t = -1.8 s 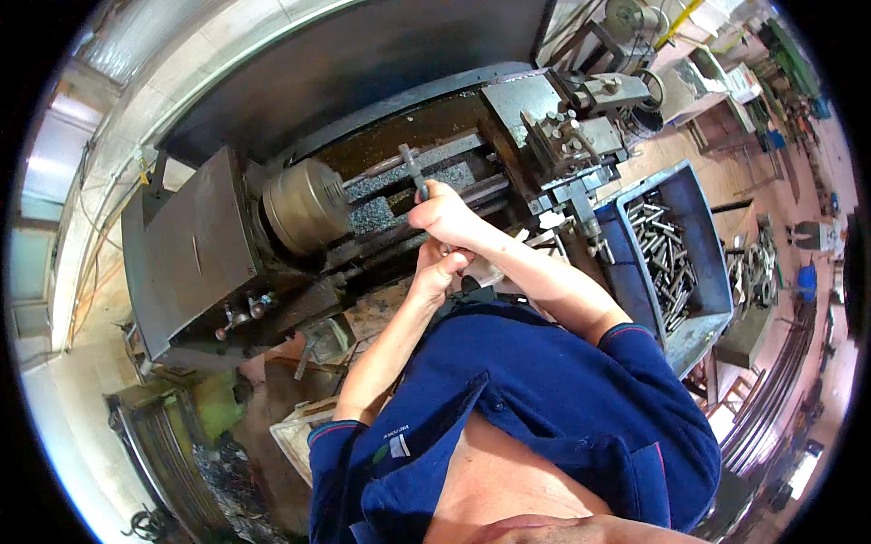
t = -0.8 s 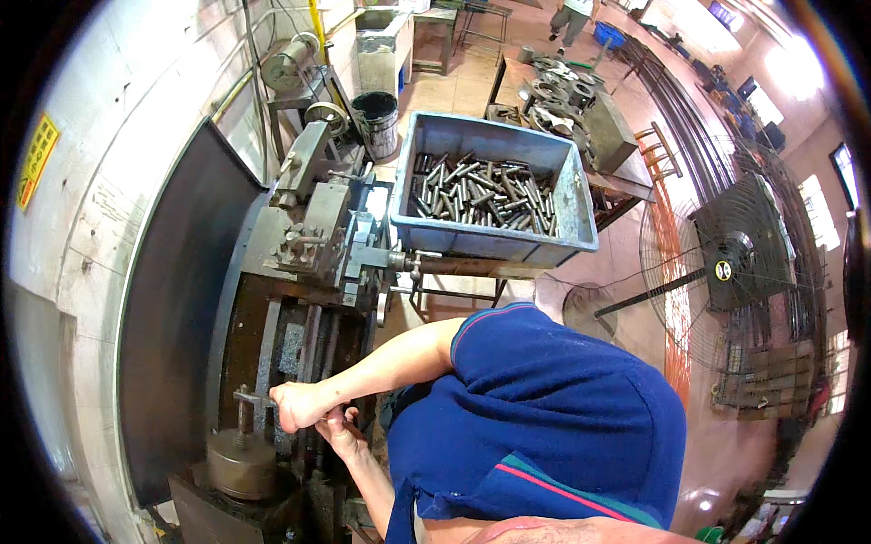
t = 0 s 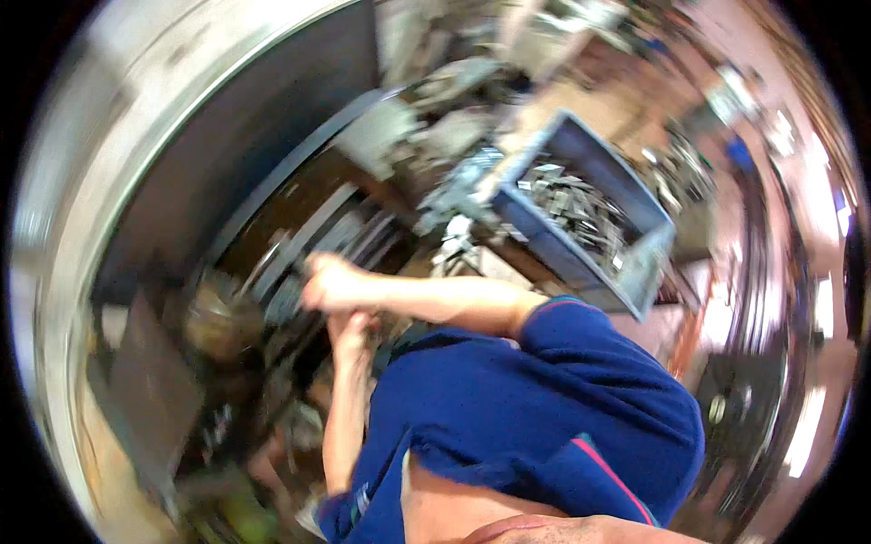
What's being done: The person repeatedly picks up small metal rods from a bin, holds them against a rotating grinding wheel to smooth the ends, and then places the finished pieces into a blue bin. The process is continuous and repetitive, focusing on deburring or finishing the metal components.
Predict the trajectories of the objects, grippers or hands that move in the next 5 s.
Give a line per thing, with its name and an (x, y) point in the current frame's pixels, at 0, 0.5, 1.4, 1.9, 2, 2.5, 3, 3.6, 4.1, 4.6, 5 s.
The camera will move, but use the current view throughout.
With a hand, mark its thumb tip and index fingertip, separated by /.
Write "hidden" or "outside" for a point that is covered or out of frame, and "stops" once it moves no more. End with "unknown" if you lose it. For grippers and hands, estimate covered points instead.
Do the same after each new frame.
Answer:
orange-handled pliers: (310, 275) (301, 276) (313, 262) (317, 256) (335, 245) (471, 260) (560, 234) (473, 308) (402, 367) (422, 369) (422, 359)
short hollow metal rod: (267, 258) (267, 260) (273, 251) (279, 242) (301, 224) (491, 238) (582, 215) hidden hidden hidden hidden
left hand: (363, 306)/(361, 299) (368, 308)/(361, 296) (379, 306)/(369, 287) (381, 305)/(372, 285) (393, 298)/(379, 275) (461, 320)/(420, 271) (533, 295)/(515, 250) (363, 460)/(349, 458) (355, 486)/(349, 486) (355, 480)/(355, 478) (343, 518)/(349, 513)
right hand: (314, 303)/(316, 291) (308, 300)/(308, 288) (317, 285)/(317, 280) (320, 277)/(323, 270) (338, 268)/(336, 261) (454, 286)/(445, 252) (581, 224)/(558, 216) (506, 287)/(445, 288) (405, 357)/(377, 353) (426, 360)/(403, 354) (426, 354)/(405, 354)

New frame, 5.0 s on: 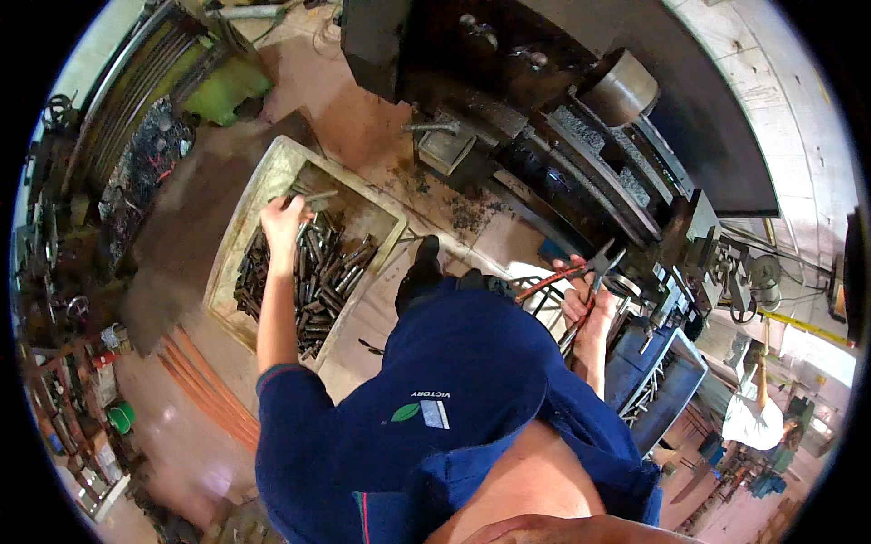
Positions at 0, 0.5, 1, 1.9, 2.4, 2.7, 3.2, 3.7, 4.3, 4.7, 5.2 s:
orange-handled pliers: (582, 279) (546, 253) (568, 271) (574, 256) (641, 213) (656, 198) (654, 183) (634, 161) (635, 165) (631, 159) (641, 167)
short hollow metal rod: (313, 199) (539, 201) (566, 226) (579, 221) (656, 186) (670, 169) (660, 152) (639, 129) (641, 133) (637, 127) (647, 134)
left hand: (299, 196)/(304, 203) (504, 191)/(506, 196) (542, 212)/(538, 219) (562, 195)/(559, 203) (607, 269)/(618, 242) (634, 254)/(637, 230) (644, 243)/(638, 227) (626, 225)/(618, 211) (625, 226)/(622, 210) (625, 226)/(621, 209) (630, 232)/(623, 216)
right hand: (599, 283)/(576, 260) (538, 299)/(531, 269) (555, 308)/(558, 280) (556, 273)/(561, 267) (623, 212)/(629, 208) (641, 205)/(645, 195) (637, 192)/(639, 185) (618, 172)/(622, 166) (618, 174)/(623, 169) (618, 168)/(617, 167) (631, 175)/(630, 172)

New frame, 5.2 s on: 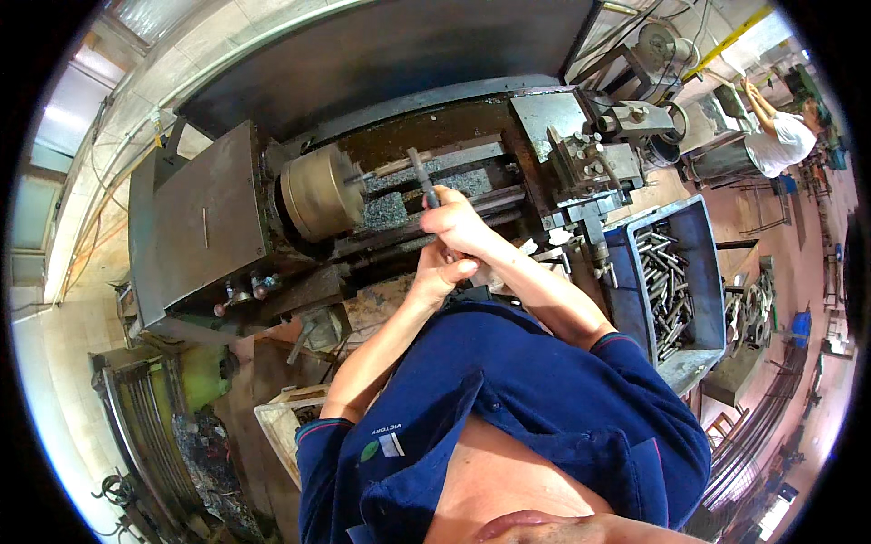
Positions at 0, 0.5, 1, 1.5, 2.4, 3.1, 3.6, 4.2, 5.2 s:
orange-handled pliers: (430, 194) (436, 193) (533, 252) (592, 297) (529, 325) (500, 337) (488, 351) (487, 335) (473, 341)
short hollow metal rod: (401, 165) (409, 161) (561, 237) (625, 281) hidden hidden hidden hidden hidden
short hollow metal rod: hidden hidden hidden hidden hidden hidden hidden (297, 435) (438, 334)
left hand: (476, 264)/(469, 239) (476, 265)/(471, 239) (511, 308)/(491, 251) (557, 348)/(555, 288) (328, 422)/(321, 417) (302, 387)/(302, 391) (302, 380)/(297, 387) (289, 443)/(288, 440) (412, 341)/(425, 337)
right hand: (428, 218)/(429, 210) (430, 216)/(435, 208) (516, 270)/(514, 236) (581, 307)/(575, 285) (544, 313)/(512, 310) (512, 328)/(484, 325) (495, 345)/(477, 337) (495, 330)/(471, 322) (489, 377)/(474, 353)

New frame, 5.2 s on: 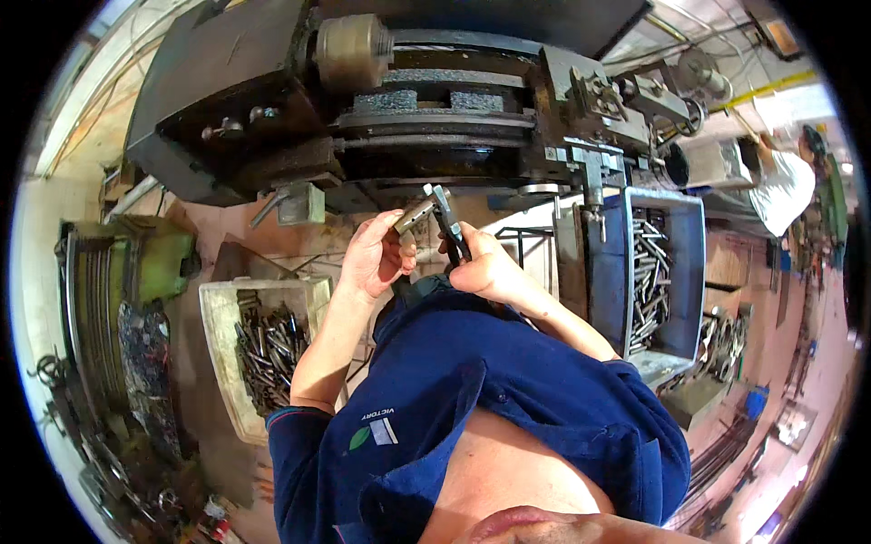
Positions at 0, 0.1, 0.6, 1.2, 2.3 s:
orange-handled pliers: (452, 231) (453, 230) (440, 232) (442, 227) (486, 101)
short hollow metal rod: (418, 212) (422, 210) (418, 200) (424, 195) (479, 67)
left hand: (388, 212)/(403, 212) (392, 208)/(406, 210) (395, 195)/(406, 206) (400, 194)/(415, 199) (491, 174)/(492, 147)
right hand: (459, 274)/(449, 248) (457, 273)/(450, 245) (431, 268)/(436, 249) (432, 263)/(437, 248) (471, 115)/(477, 108)

